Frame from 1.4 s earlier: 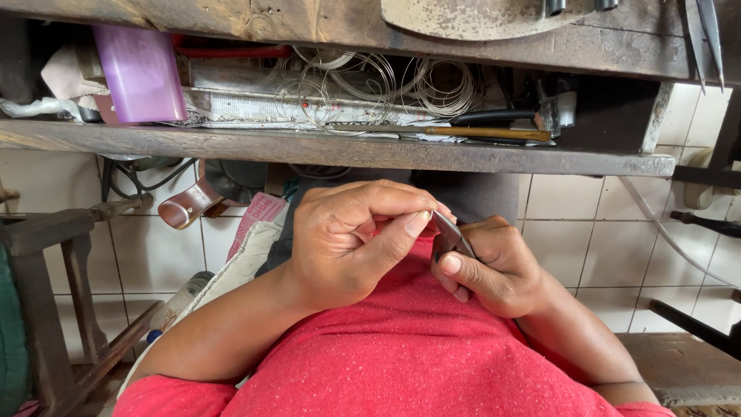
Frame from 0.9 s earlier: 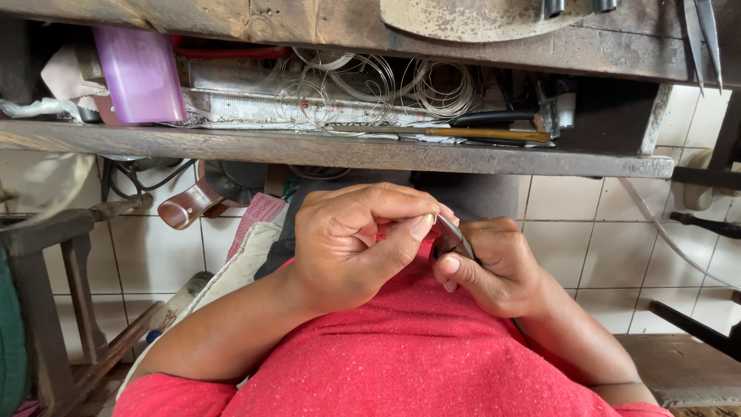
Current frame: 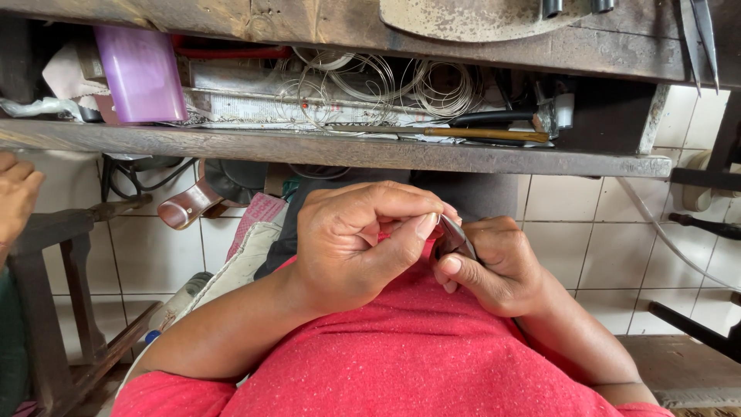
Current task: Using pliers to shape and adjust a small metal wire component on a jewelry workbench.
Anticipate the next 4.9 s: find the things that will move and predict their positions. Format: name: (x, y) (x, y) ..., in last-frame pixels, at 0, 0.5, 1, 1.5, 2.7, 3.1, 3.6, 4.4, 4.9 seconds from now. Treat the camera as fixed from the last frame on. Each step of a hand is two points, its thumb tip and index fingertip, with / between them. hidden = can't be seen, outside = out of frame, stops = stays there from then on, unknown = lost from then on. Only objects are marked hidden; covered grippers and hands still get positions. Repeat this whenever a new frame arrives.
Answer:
steel needle-nose pliers: (464, 243) (466, 244) (465, 241) (477, 222) (476, 219) (477, 240) (482, 222) (471, 221) (459, 238)
tiny bent silver wire piece: (439, 217) (442, 221) (438, 220) (408, 176) (421, 190) (437, 214) (429, 206) (418, 194) hidden
left hand: (430, 217)/(440, 214) (423, 224)/(441, 216) (427, 224)/(444, 214) (388, 165)/(416, 176) (418, 195)/(433, 186) (429, 215)/(447, 207) (403, 183)/(405, 197) (409, 190)/(415, 206) (418, 203)/(427, 213)
right hand: (449, 262)/(444, 284) (447, 261)/(453, 285) (448, 261)/(461, 284) (462, 230)/(500, 245) (458, 219)/(504, 234) (464, 264)/(483, 285) (462, 233)/(496, 243) (456, 218)/(497, 234) (443, 243)/(478, 262)

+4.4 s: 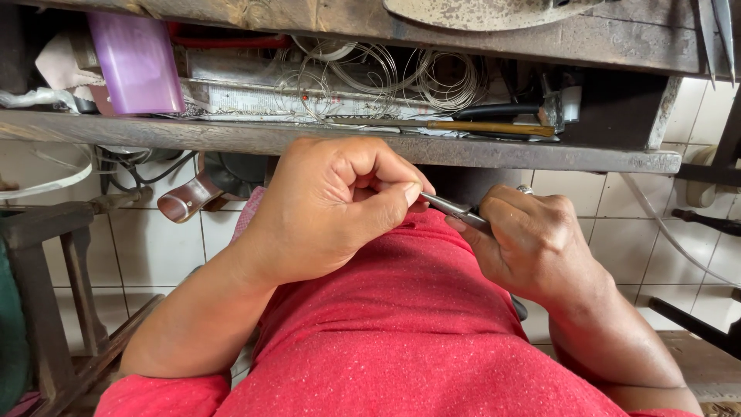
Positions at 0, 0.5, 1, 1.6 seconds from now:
steel needle-nose pliers: (474, 220) (461, 237) (478, 223) (566, 125)
tiny bent silver wire piece: (420, 192) hidden hidden (491, 95)
left hand: (412, 190)/(417, 206) (421, 203)/(429, 213) (434, 180)/(443, 192) (489, 63)/(480, 95)
right hand: (459, 217)/(500, 234) (445, 242)/(481, 262) (461, 226)/(503, 247) (550, 128)/(625, 144)

